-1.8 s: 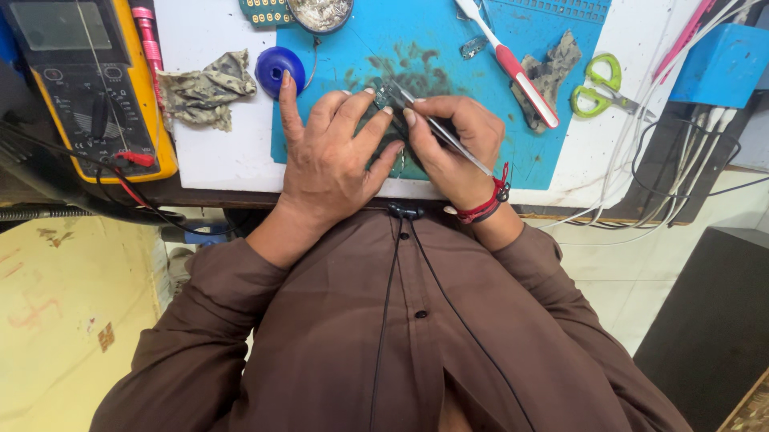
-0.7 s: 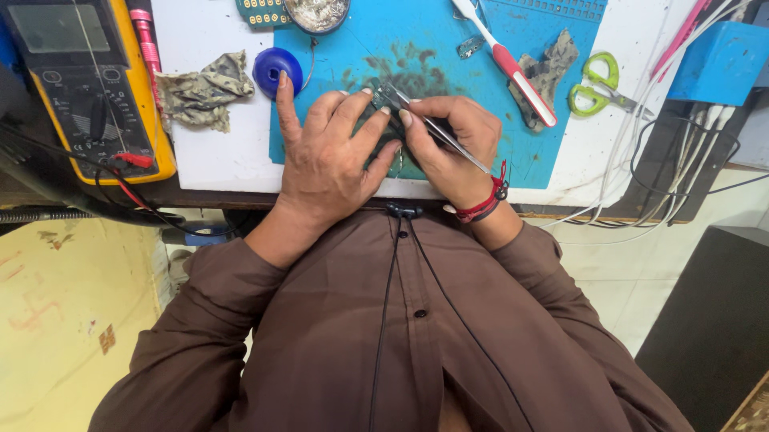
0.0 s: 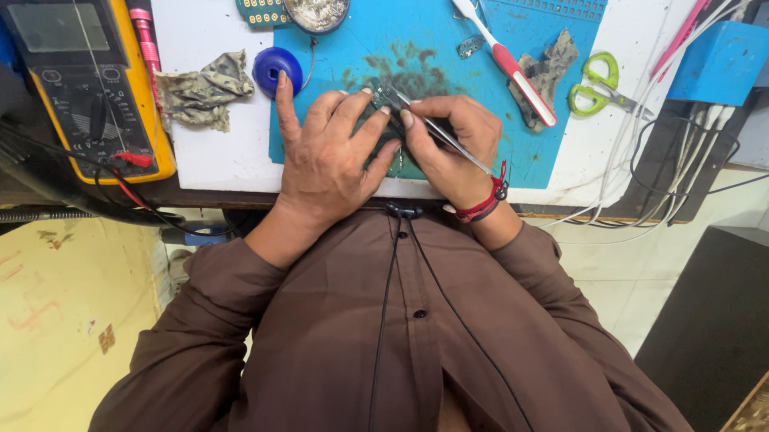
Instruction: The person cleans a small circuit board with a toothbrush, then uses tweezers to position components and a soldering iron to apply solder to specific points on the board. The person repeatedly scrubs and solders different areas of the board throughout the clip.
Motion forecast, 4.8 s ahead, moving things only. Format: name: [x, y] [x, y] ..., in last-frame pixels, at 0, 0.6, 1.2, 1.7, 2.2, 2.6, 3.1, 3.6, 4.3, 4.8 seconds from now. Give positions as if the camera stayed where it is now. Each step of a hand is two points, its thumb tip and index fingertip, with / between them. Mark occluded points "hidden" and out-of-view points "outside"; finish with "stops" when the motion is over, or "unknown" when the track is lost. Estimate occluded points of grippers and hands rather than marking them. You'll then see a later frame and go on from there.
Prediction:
metal tweezers: [442, 133] [441, 135] [444, 136] [446, 134] [451, 126] [429, 122] [514, 228] [447, 128] stops
left hand: [389, 147]/[378, 118] [389, 147]/[377, 117] [393, 145]/[381, 113] [393, 146]/[382, 111] [411, 154]/[404, 138] [544, 423]/[565, 412] [559, 417]/[574, 399] [540, 375]/[544, 353] [395, 162]/[386, 117] [396, 161]/[385, 116]
right hand: [407, 117]/[416, 111] [411, 115]/[420, 111] [411, 115]/[420, 111] [414, 113]/[424, 108] [418, 109]/[428, 105] [412, 112]/[420, 109] [483, 209]/[489, 201] [408, 103]/[422, 98] [417, 111]/[427, 108] [416, 110]/[426, 105]

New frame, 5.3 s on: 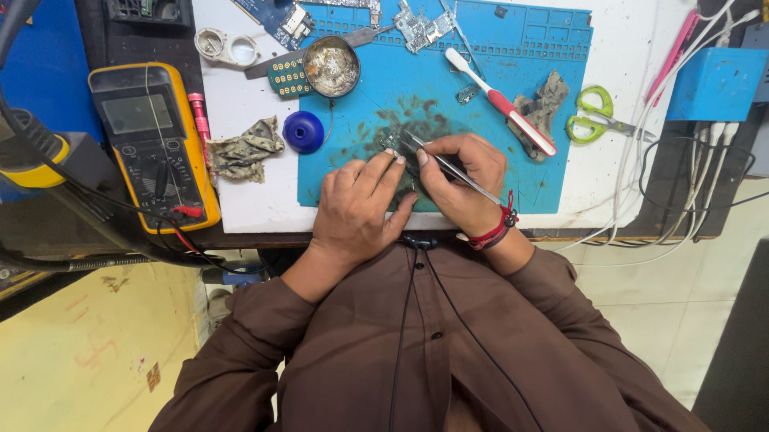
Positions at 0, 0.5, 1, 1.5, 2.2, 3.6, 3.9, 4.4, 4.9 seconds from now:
small green circuit board: [400, 151] [400, 151] [405, 161] [406, 186] [380, 174] stops
metal tweezers: [455, 169] [456, 169] [468, 173] [476, 175] [462, 167] stops
left hand: [413, 198]/[399, 161] [413, 197]/[399, 160] [413, 198]/[395, 158] [425, 206]/[395, 145] [404, 205]/[378, 180] [419, 190]/[387, 146] stops
right hand: [425, 152]/[433, 147] [426, 152]/[433, 147] [456, 169]/[457, 150] [467, 170]/[464, 152] [434, 157]/[442, 148] [428, 155]/[435, 148] stops

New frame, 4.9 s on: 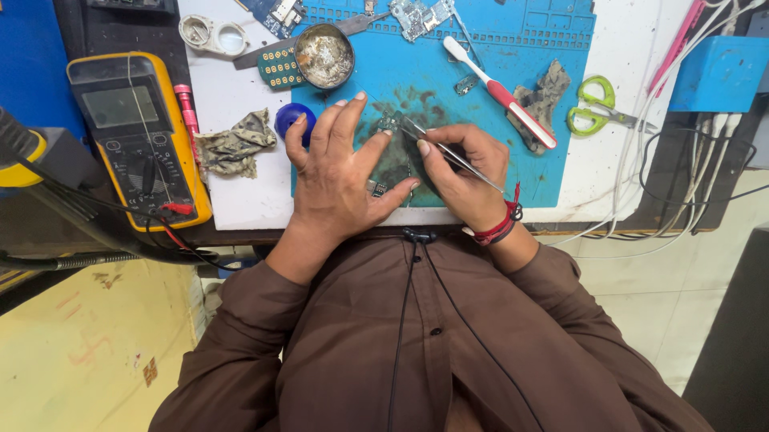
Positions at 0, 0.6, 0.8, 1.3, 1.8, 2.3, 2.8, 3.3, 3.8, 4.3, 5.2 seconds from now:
small green circuit board: [376, 166] [377, 166] [376, 166] [376, 166] [376, 166] [375, 164] [376, 164] [376, 164] [375, 164] [371, 157] [377, 142]
metal tweezers: [455, 156] [455, 155] [454, 155] [454, 158] [456, 157] [458, 160] [458, 159] [459, 158] [458, 160] [516, 112] [548, 103]
left hand: [414, 181]/[383, 136] [414, 181]/[383, 136] [414, 181]/[383, 136] [414, 181]/[383, 136] [414, 181]/[383, 136] [413, 178]/[383, 135] [413, 178]/[383, 135] [413, 177]/[382, 136] [409, 179]/[382, 135] [394, 176]/[379, 140] [389, 181]/[365, 137]
right hand: [425, 143]/[433, 136] [425, 144]/[433, 135] [425, 142]/[431, 133] [424, 142]/[431, 135] [426, 140]/[433, 131] [429, 139]/[434, 132] [430, 137]/[436, 132] [429, 139]/[437, 134] [430, 139]/[438, 132] [492, 89]/[525, 48] [505, 94]/[508, 84]

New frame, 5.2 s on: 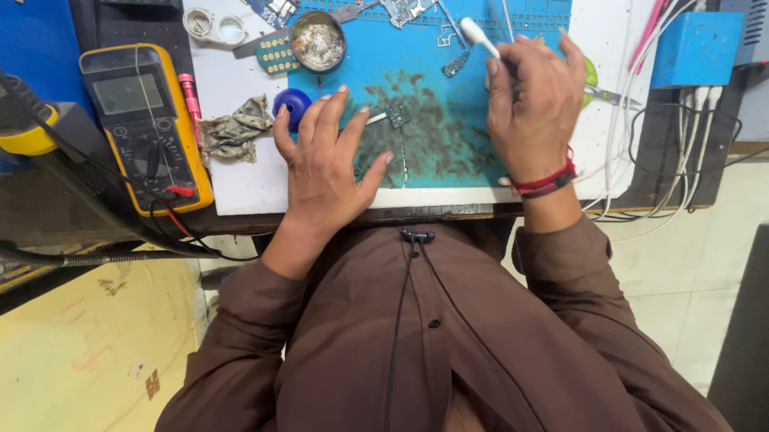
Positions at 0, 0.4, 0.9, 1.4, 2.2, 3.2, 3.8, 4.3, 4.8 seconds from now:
red and white toothbrush: [495, 50] [459, 108] [439, 116] [443, 110] [429, 122] [422, 120] [456, 134] [484, 51] [484, 51]
left hand: [387, 157]/[364, 114] [374, 145]/[368, 120] [362, 143]/[371, 124] [363, 142]/[373, 122] [361, 144]/[375, 123] [363, 144]/[375, 122] [364, 140]/[375, 120] [370, 139]/[373, 122] [377, 132]/[347, 107]
right hand: [495, 64]/[497, 54] [470, 119]/[454, 108] [447, 127]/[430, 121] [446, 121]/[427, 118] [453, 123]/[433, 121] [455, 117]/[437, 117] [463, 127]/[451, 124] [437, 120]/[442, 102] [428, 145]/[435, 129]

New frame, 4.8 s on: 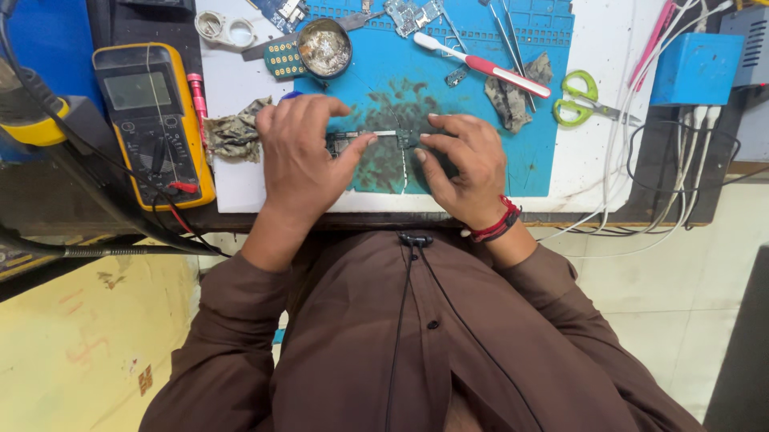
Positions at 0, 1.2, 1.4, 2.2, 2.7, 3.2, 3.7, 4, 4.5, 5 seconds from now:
small green circuit board: [367, 137] [355, 145] [355, 145] [372, 129] [381, 127] [366, 118] [351, 119] [350, 110] [353, 112] [359, 90]
metal tweezers: [512, 48] [512, 48] [512, 48] [512, 48] [512, 48] [512, 48] [512, 48] [512, 48] [494, 33] [463, 79]
grey soldering iron: hidden [470, 109] [499, 135] [480, 185] [471, 183] [470, 181] [468, 180] [520, 143] [513, 75] [573, 72]
left hand: [372, 140]/[344, 114] [455, 255]/[467, 194] [428, 325]/[461, 282] [390, 145]/[383, 124] [378, 138]/[395, 127] [366, 132]/[386, 118] [400, 144]/[387, 124] [396, 151]/[384, 117] [335, 132]/[309, 99] [335, 101]/[314, 65]
right hand: [422, 154]/[429, 138] [452, 92]/[458, 73] [473, 105]/[479, 107] [450, 161]/[454, 148] [437, 155]/[449, 148] [435, 154]/[445, 144] [435, 150]/[445, 140] [504, 90]/[514, 75] [504, 49]/[519, 35] [572, 11]/[597, 7]

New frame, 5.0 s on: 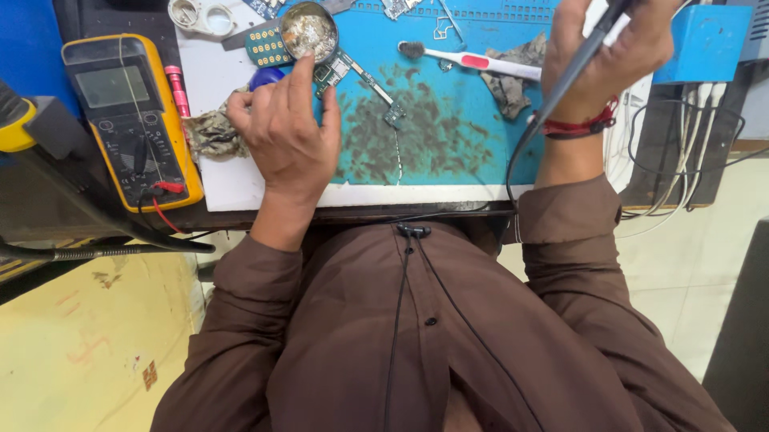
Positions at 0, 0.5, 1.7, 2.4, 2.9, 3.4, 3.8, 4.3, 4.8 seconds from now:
metal tweezers: [466, 66] [428, 127] [327, 164] [339, 126] stops
grey soldering iron: [583, 54] [481, 159] [486, 166] [464, 179] [457, 175] stops
left hand: [331, 90]/[307, 53] [408, 158]/[408, 131] [356, 143]/[341, 123] [382, 120]/[376, 113] stops
right hand: outside [432, 135]/[475, 110] [469, 136]/[481, 105] [425, 146]/[438, 143] [419, 148]/[431, 142] stops

